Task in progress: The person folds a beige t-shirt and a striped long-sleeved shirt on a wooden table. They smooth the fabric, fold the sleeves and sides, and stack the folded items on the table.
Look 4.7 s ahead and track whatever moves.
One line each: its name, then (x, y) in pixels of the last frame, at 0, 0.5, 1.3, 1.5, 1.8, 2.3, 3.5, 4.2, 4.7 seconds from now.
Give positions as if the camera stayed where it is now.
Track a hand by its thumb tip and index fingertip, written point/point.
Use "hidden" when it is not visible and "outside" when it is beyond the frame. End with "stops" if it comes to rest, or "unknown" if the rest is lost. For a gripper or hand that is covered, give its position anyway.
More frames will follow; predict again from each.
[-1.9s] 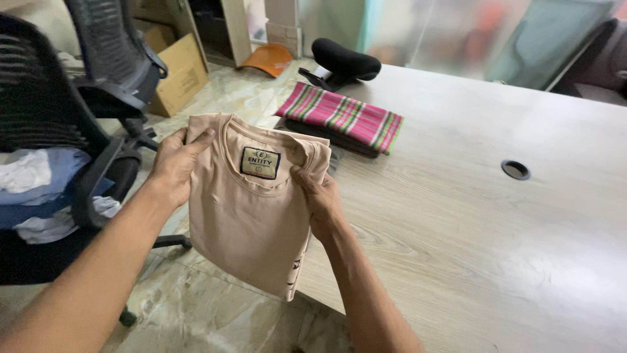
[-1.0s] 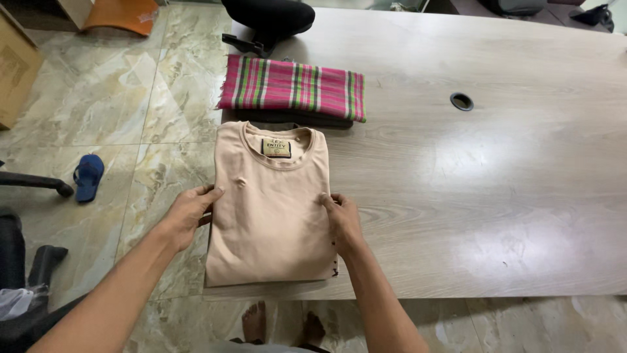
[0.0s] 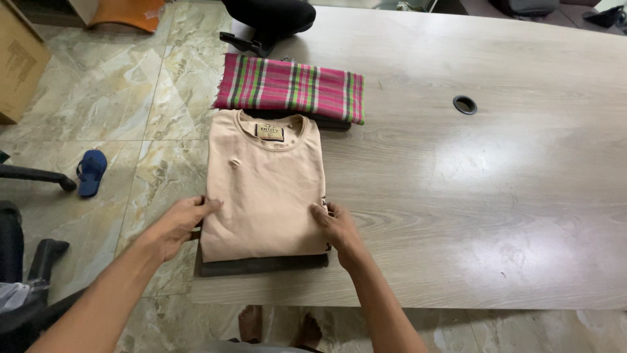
beige t-shirt: (265, 190) (265, 201) (271, 210) (271, 210) (271, 210) (271, 210) (271, 210) (271, 210) hidden
left hand: (218, 199)/(220, 204) (209, 221)/(208, 229) (270, 166)/(256, 140) (267, 166)/(250, 141) (263, 168)/(250, 145) (264, 174)/(247, 149) (265, 251)/(251, 216) (353, 238)/(359, 220) outside
right hand: (313, 203)/(312, 208) (314, 223)/(315, 233) (275, 162)/(292, 139) (273, 158)/(289, 139) (273, 158)/(287, 138) (272, 166)/(284, 146) (294, 244)/(302, 214) (373, 245)/(377, 229) outside

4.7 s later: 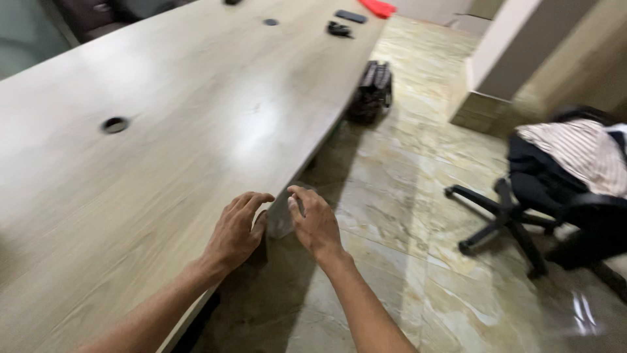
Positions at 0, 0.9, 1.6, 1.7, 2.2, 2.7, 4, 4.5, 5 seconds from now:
left hand: (265, 216)/(270, 197) (540, 173)/(539, 169) (593, 105)/(583, 102) (604, 108)/(595, 105) outside outside outside outside outside
right hand: (292, 200)/(293, 190) (561, 161)/(557, 160) (578, 119)/(578, 122) (592, 120)/(591, 124) outside outside outside outside outside

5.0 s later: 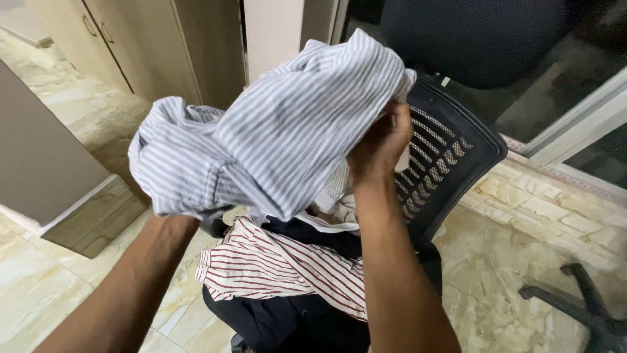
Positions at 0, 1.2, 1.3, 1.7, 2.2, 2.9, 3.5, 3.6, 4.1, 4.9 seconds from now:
grey and white striped long-sleeved shirt: (274, 137) outside outside outside hidden hidden hidden hidden hidden hidden
left hand: (195, 117)/(216, 112) outside outside outside unknown
right hand: (395, 106)/(372, 91) outside outside unknown

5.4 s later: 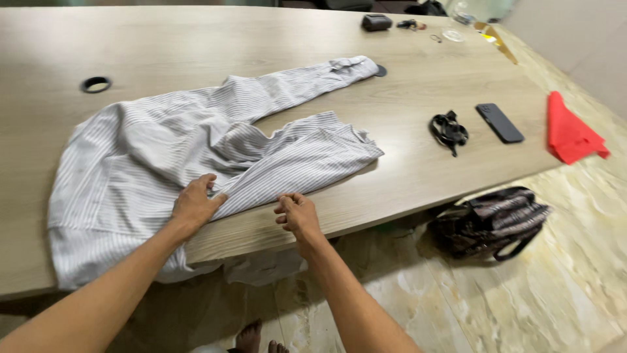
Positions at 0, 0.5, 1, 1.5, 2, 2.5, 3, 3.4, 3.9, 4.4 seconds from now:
grey and white striped long-sleeved shirt: (201, 162) (198, 144) (227, 150) (240, 165) (238, 166) (243, 151) (247, 132) (245, 126) (242, 113) (247, 114)
left hand: (225, 196)/(212, 175) (277, 165)/(272, 150) (310, 172)/(315, 170) (283, 151)/(282, 137) (196, 104)/(203, 99) (195, 108)/(182, 98) (187, 85)/(166, 76) (174, 75)/(161, 68) (124, 112)/(101, 107) (170, 126)/(151, 114)
right hand: (281, 199)/(277, 201) (312, 189)/(307, 194) (372, 195)/(366, 198) (380, 281)/(381, 279) (324, 141)/(328, 133) (304, 109)/(317, 100) (295, 77)/(305, 68) (286, 67)/(296, 59) (316, 104)/(326, 93) (307, 112)/(318, 99)

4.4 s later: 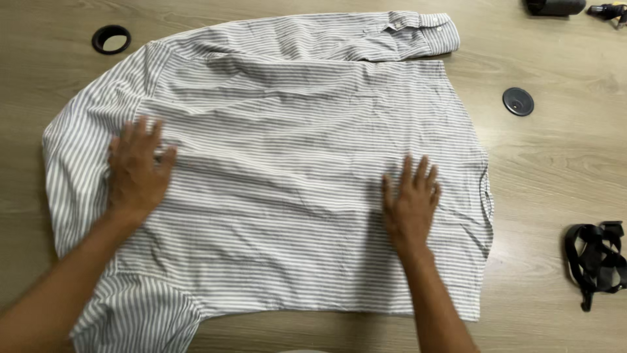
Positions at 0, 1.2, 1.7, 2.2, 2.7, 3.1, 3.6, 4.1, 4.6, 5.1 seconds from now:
grey and white striped long-sleeved shirt: (279, 176) (280, 177) (279, 182) (273, 190) (269, 197) stops
left hand: (174, 151)/(157, 123) (63, 273)/(38, 262) (31, 314)/(66, 287) (49, 318)/(63, 300) (36, 345)/(16, 338) (242, 312)/(226, 264) (223, 298)/(219, 269) (265, 230)/(259, 193) (257, 172)/(256, 165) (214, 76)/(216, 68)
right hand: (383, 176)/(409, 155) (448, 318)/(479, 319) (453, 311)/(455, 308) (467, 338)/(465, 335) outside (328, 320)/(354, 277) (462, 324)/(504, 312) (308, 237)/(326, 201) (424, 185)/(445, 168) (374, 112)/(389, 93)

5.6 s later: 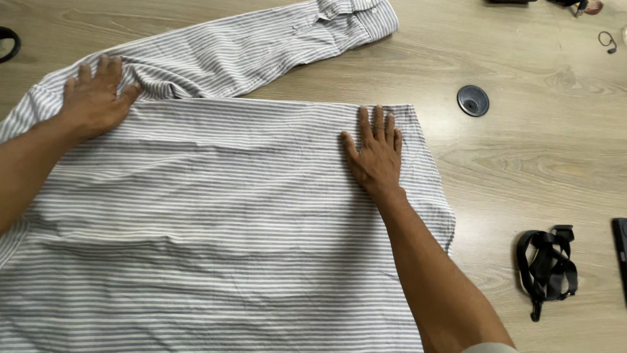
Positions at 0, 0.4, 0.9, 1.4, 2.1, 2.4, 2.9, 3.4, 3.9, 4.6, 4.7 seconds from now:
left hand: (137, 87)/(119, 58) (148, 82)/(136, 57) (229, 141)/(216, 107) (193, 135)/(194, 120) (153, 130)/(135, 97) (229, 198)/(223, 167) (248, 233)/(241, 194) (292, 323)/(288, 277) outside/(303, 308) outside outside
right hand: (344, 135)/(365, 108) (356, 123)/(381, 103) (324, 136)/(337, 108) (302, 153)/(319, 124) (399, 164)/(419, 139) (283, 214)/(299, 181) (437, 240)/(458, 215) (345, 326)/(370, 283) outside/(407, 326) outside outside

